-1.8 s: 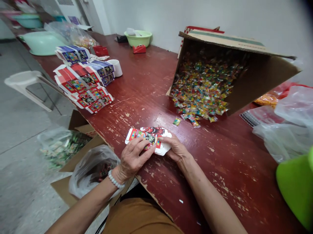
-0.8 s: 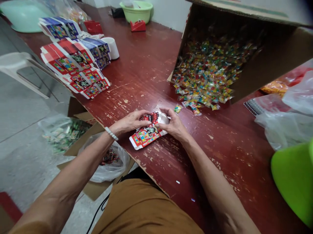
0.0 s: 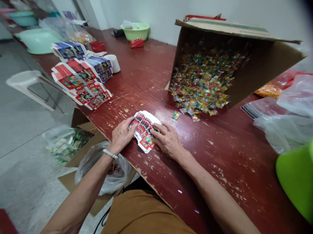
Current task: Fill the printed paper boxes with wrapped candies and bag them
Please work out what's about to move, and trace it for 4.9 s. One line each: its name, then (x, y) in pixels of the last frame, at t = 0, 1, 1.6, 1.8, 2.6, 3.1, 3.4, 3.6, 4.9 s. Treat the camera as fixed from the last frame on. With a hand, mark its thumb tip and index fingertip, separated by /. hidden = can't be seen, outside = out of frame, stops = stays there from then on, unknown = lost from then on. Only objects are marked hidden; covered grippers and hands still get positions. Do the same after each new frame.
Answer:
red printed paper box: hidden (155, 138) (156, 136) (157, 135) (163, 142) (163, 150) (164, 153) (164, 151) (167, 167)
left hand: (137, 124)/(136, 118) (147, 143)/(145, 136) (149, 143)/(145, 135) (147, 137)/(147, 130) (157, 140)/(159, 137) (173, 154)/(165, 138) (173, 157)/(164, 140) (171, 155)/(164, 139) (182, 181)/(177, 174)
right hand: (153, 140)/(150, 133) (157, 143)/(160, 130) (165, 124)/(168, 128) (168, 126)/(171, 128) (174, 133)/(177, 135) (172, 139)/(174, 133) (171, 149)/(174, 140) (171, 152)/(174, 144) (176, 163)/(178, 166)

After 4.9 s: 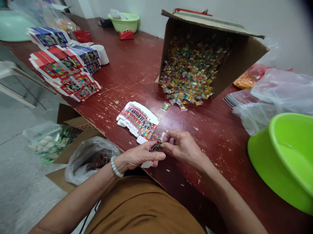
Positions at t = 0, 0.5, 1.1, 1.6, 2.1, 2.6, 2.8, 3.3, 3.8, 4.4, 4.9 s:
red printed paper box: (155, 149) (156, 156) (157, 151) (164, 142) (161, 146) (159, 146) (157, 147) (160, 146) (152, 147) (138, 163) (145, 149)
green and yellow wrapped candy: (165, 106) (165, 106) (165, 106) (165, 106) (165, 106) (165, 106) (165, 106) (165, 106) (165, 106) (171, 117) (159, 142)
left hand: (167, 157)/(164, 154) (170, 172)/(166, 162) (170, 165)/(166, 159) (168, 145)/(162, 136) (163, 137)/(160, 133) (163, 133)/(161, 131) (160, 130)/(169, 137) (162, 130)/(169, 138) (157, 137)/(159, 133) (143, 156)/(140, 151) (142, 149)/(141, 140)
right hand: (163, 145)/(164, 147) (160, 155)/(163, 147) (163, 160)/(161, 129) (166, 135)/(165, 138) (167, 132)/(168, 135) (167, 134)/(167, 135) (165, 136)/(164, 138) (165, 132)/(166, 135) (162, 118)/(160, 122) (168, 118)/(171, 113) (158, 144)/(164, 137)

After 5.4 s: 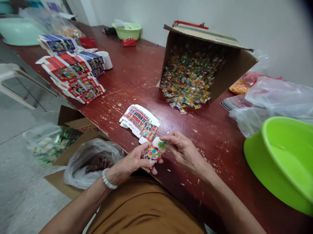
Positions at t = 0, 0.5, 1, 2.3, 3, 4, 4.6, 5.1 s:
red printed paper box: hidden hidden hidden (148, 132) (149, 132) (156, 148) (159, 145) (162, 151)
left hand: (157, 163)/(161, 150) (159, 154)/(161, 142) (156, 138)/(160, 142) unknown
right hand: (164, 144)/(156, 142) (161, 138)/(163, 134) (156, 141)/(155, 138) (160, 134)/(161, 129) (154, 128)/(161, 123) (160, 141)/(160, 130) (158, 145)/(163, 135) (168, 149)/(173, 151)

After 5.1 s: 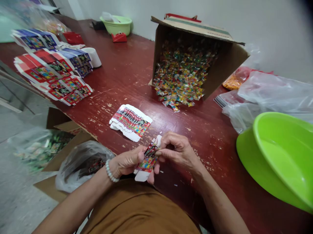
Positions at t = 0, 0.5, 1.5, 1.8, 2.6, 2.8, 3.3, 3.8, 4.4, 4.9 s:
red printed paper box: (150, 156) (160, 151) (142, 151) (145, 149) (151, 144) (150, 151) (150, 149) (150, 148) (149, 147) (141, 180)
red printed paper box: (146, 164) (146, 148) stops
left hand: (143, 152)/(158, 162) (148, 137)/(146, 132) (156, 158)/(155, 154) (157, 147)/(157, 144) (156, 144)/(151, 130) (153, 138)/(153, 136) (156, 135)/(150, 130) (152, 128)/(163, 132) (151, 130)/(158, 127) (141, 171)/(144, 170)
right hand: (156, 154)/(163, 155) (166, 147)/(172, 149) (158, 153)/(159, 126) (153, 144)/(151, 140) (158, 136)/(161, 134) (155, 138)/(159, 144) (156, 136)/(161, 138) (154, 135)/(156, 136) (155, 139)/(155, 140) (174, 108)/(176, 108)

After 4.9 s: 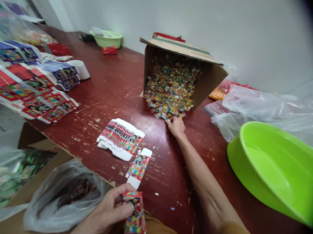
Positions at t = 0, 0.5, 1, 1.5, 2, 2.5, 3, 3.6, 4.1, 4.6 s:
red printed paper box: (134, 213) (135, 188) (136, 167) (136, 174) (135, 177) (133, 177) (73, 180) hidden hidden hidden
red printed paper box: (138, 167) (138, 167) (138, 167) (138, 167) (138, 167) (138, 167) (138, 167) (142, 171) (126, 197) (114, 218)
blue and orange wrapped candy: (168, 121) (155, 142) (140, 165) hidden hidden hidden hidden hidden hidden hidden
right hand: (167, 120)/(169, 120) (160, 138)/(159, 136) (147, 157)/(143, 153) (140, 165)/(142, 150) (143, 163)/(141, 163) (139, 166)/(140, 168) (144, 158)/(147, 146) (146, 167)/(148, 153) (135, 186)/(139, 167) (131, 181)/(131, 180)

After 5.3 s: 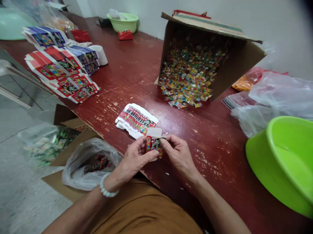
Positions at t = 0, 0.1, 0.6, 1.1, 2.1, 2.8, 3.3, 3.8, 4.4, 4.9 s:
red printed paper box: (154, 145) (155, 147) (153, 159) (151, 159) (151, 161) (121, 187) (145, 152) (143, 156) (139, 157) hidden
left hand: (159, 152)/(154, 143) (158, 148)/(148, 134) (156, 147)/(157, 148) (151, 139)/(161, 149) (156, 143)/(158, 137) (121, 185)/(126, 178) (150, 155)/(153, 144) (148, 142)/(153, 145) (143, 135)/(154, 135) unknown
right hand: (159, 140)/(158, 144) (161, 138)/(161, 135) (159, 146)/(163, 144) (158, 146)/(155, 146) (157, 148)/(154, 150) (182, 104)/(179, 104) (151, 141)/(152, 143) (149, 146)/(147, 145) (144, 150)/(143, 151) (150, 126)/(156, 116)

